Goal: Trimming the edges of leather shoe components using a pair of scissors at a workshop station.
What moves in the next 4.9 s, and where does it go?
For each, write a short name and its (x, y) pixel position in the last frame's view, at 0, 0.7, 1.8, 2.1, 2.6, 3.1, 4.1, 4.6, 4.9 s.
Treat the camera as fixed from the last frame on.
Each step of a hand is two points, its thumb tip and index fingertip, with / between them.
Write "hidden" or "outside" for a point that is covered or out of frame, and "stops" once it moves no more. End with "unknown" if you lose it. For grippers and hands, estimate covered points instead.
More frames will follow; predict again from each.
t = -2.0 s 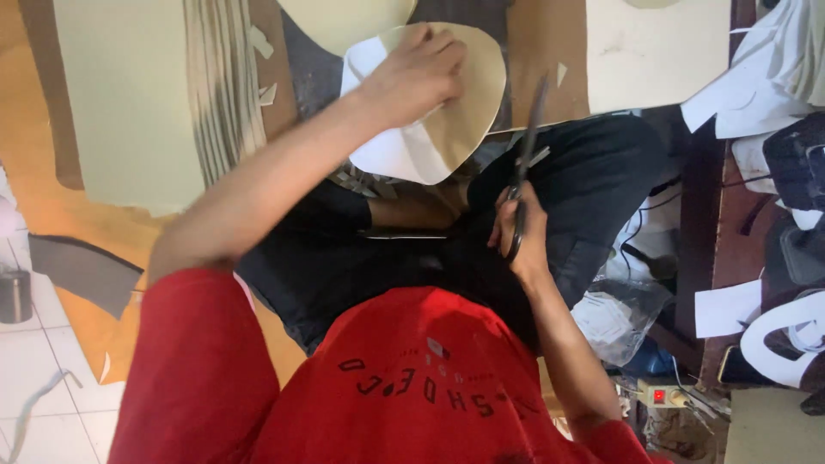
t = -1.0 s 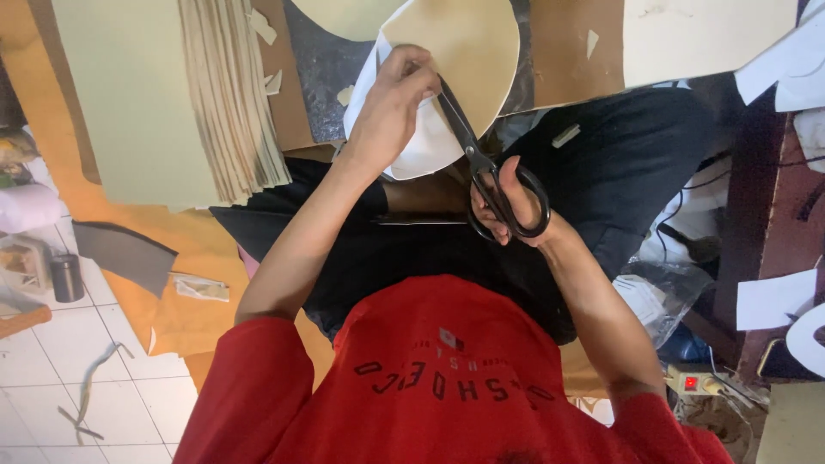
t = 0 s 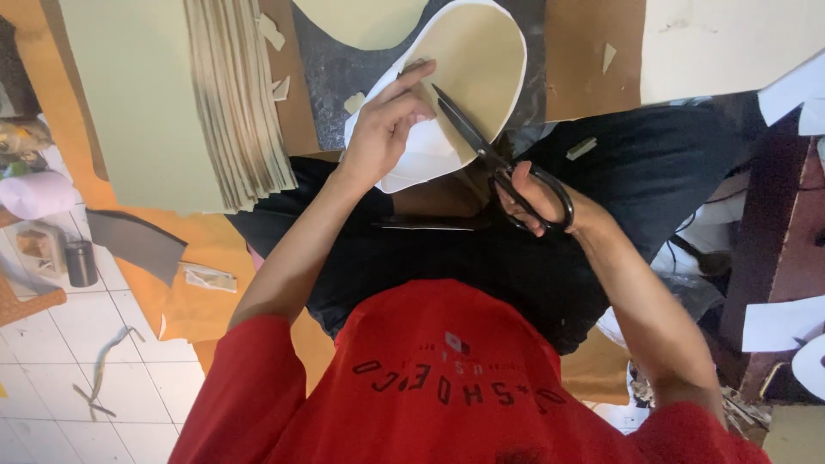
black scissors: (496, 160) (513, 143) outside outside stops
white and tan shoe upper: (438, 97) (440, 100) (447, 74) (455, 67) (457, 74) (533, 47) (608, 80) outside outside
left hand: (419, 119)/(427, 126) (422, 127)/(428, 131) (343, 37)/(366, 25) (372, 31)/(380, 26) (339, 20)/(369, 30) (344, 42)/(470, 23) (535, 44)/(547, 53) outside outside
right hand: (525, 162)/(518, 207) (538, 146)/(548, 185) (577, 22)/outside (496, 136)/(482, 78) (503, 131)/(464, 98) (598, 43)/outside (696, 89)/(719, 55) (746, 4)/outside outside

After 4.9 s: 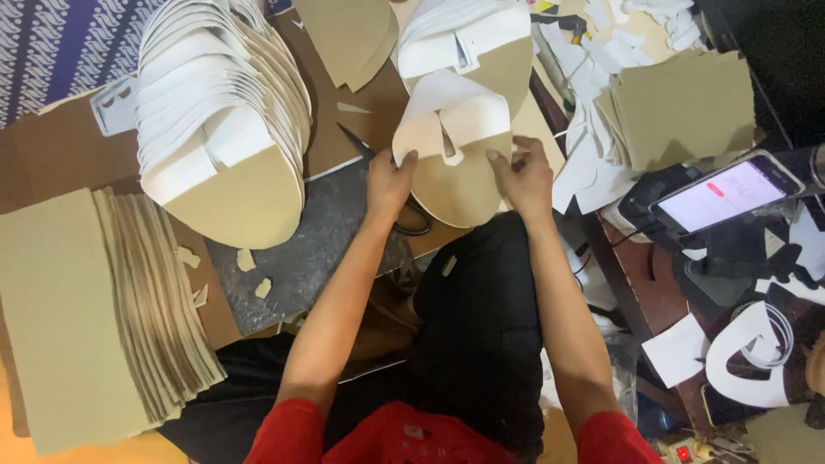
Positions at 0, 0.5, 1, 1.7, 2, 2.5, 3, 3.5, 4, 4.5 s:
black scissors: (393, 193) (393, 193) (393, 193) (393, 193) (393, 193) (390, 195) (456, 201) (404, 213) (407, 218) (402, 292)
white and tan shoe upper: (454, 148) (479, 94) (470, 69) (466, 66) (456, 84) (454, 125) (454, 125) hidden hidden hidden
white and tan shoe upper: (224, 175) (224, 175) (224, 175) (224, 175) (224, 175) (254, 207) (285, 252) (348, 238) (352, 250) (351, 254)
left hand: (411, 153)/(405, 159) (426, 80)/(410, 90) (412, 63)/(401, 78) (430, 88)/(402, 86) (410, 117)/(395, 117) (241, 237)/(215, 250) (227, 246)/(225, 234) (362, 265)/(354, 242) (350, 258)/(353, 239) (347, 264)/(356, 248)
right hand: (493, 152)/(518, 140) (541, 79)/(545, 76) (528, 69)/(539, 65) (511, 49)/(535, 42) (493, 67)/(533, 33) (411, 226)/(423, 198) (430, 229)/(446, 212) (398, 236)/(411, 210) (395, 230)/(409, 216) (412, 303)/(405, 325)

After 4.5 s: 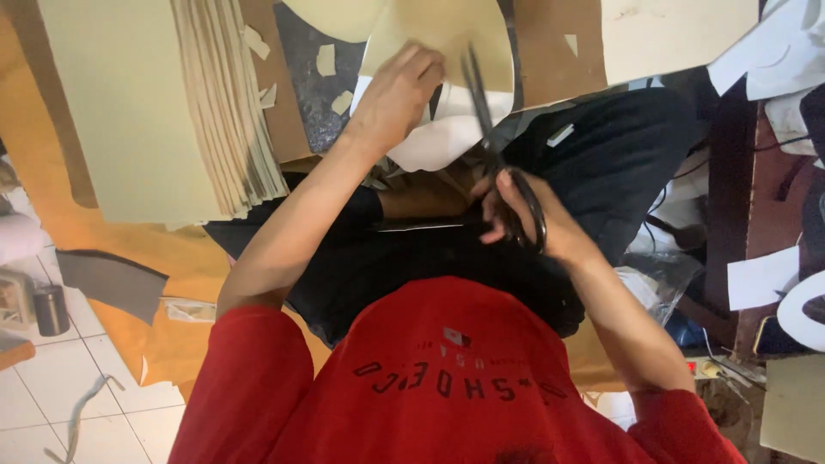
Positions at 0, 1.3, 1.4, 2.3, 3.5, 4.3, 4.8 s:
black scissors: (494, 155) (481, 155) (481, 157) (511, 155) (513, 172) (505, 150) (532, 144)
white and tan shoe upper: (436, 77) (437, 79) (435, 78) (450, 57) (493, 63) (490, 63) (486, 68)
left hand: (428, 90)/(447, 71) (438, 86)/(439, 79) (431, 87)/(441, 77) (448, 88)/(463, 61) (481, 63)/(478, 71) (481, 69)/(474, 72) (464, 61)/(467, 69)
right hand: (502, 174)/(476, 194) (483, 157)/(484, 208) (483, 164)/(490, 210) (516, 180)/(499, 198) (541, 186)/(494, 221) (543, 161)/(482, 196) (582, 148)/(534, 203)

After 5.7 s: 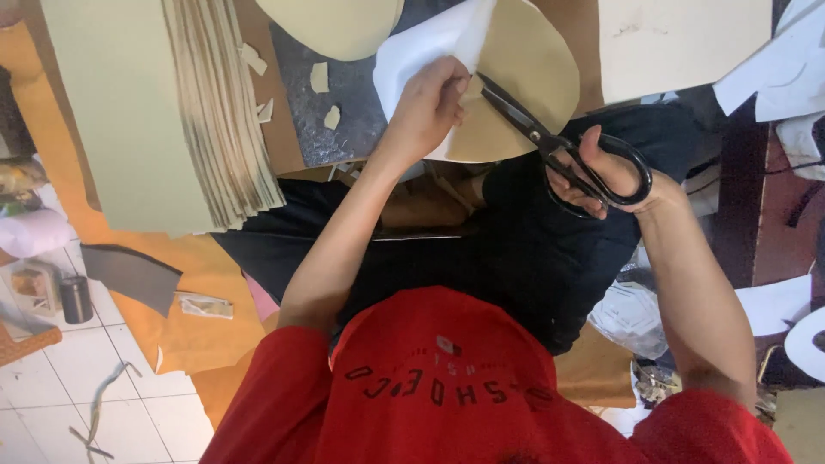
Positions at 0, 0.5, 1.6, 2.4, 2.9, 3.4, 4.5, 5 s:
black scissors: (544, 139) (543, 139) (551, 136) outside outside outside outside outside
white and tan shoe upper: (477, 80) (474, 83) (469, 81) (446, 98) (467, 111) outside outside outside
white and tan shoe upper: (331, 24) (331, 24) (331, 24) (331, 24) (331, 24) (331, 24) (331, 24) outside
left hand: (458, 90)/(460, 92) (449, 94)/(461, 77) (449, 101)/(458, 93) (345, 105)/(340, 130) (331, 136)/(329, 89) outside outside outside
right hand: (605, 129)/(571, 188) (595, 127)/(562, 189) (560, 141)/(576, 178) (561, 26)/outside (503, 71)/(522, 52) outside outside (592, 50)/(615, 13)

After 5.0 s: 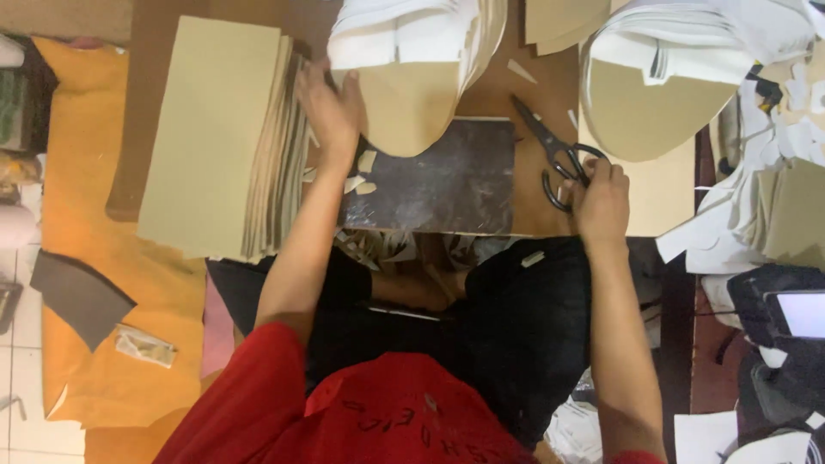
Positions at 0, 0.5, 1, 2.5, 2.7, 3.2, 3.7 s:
black scissors: (553, 146) (565, 189) (607, 173) (480, 273) (481, 270) (475, 266) (470, 268)
white and tan shoe upper: (397, 77) (399, 118) (496, 193) (474, 194) (471, 195) (468, 192) (465, 195)
left hand: (353, 77)/(334, 64) (357, 124)/(362, 117) (378, 305)/(397, 238) (461, 198)/(465, 192) (459, 204)/(461, 198) (458, 209)/(450, 203) (445, 205)/(447, 199)
right hand: (571, 185)/(588, 165) (537, 205)/(544, 196) (526, 218)/(543, 171) (494, 284)/(470, 309) (495, 278)/(469, 307) (477, 277)/(463, 306) (465, 280)/(459, 308)

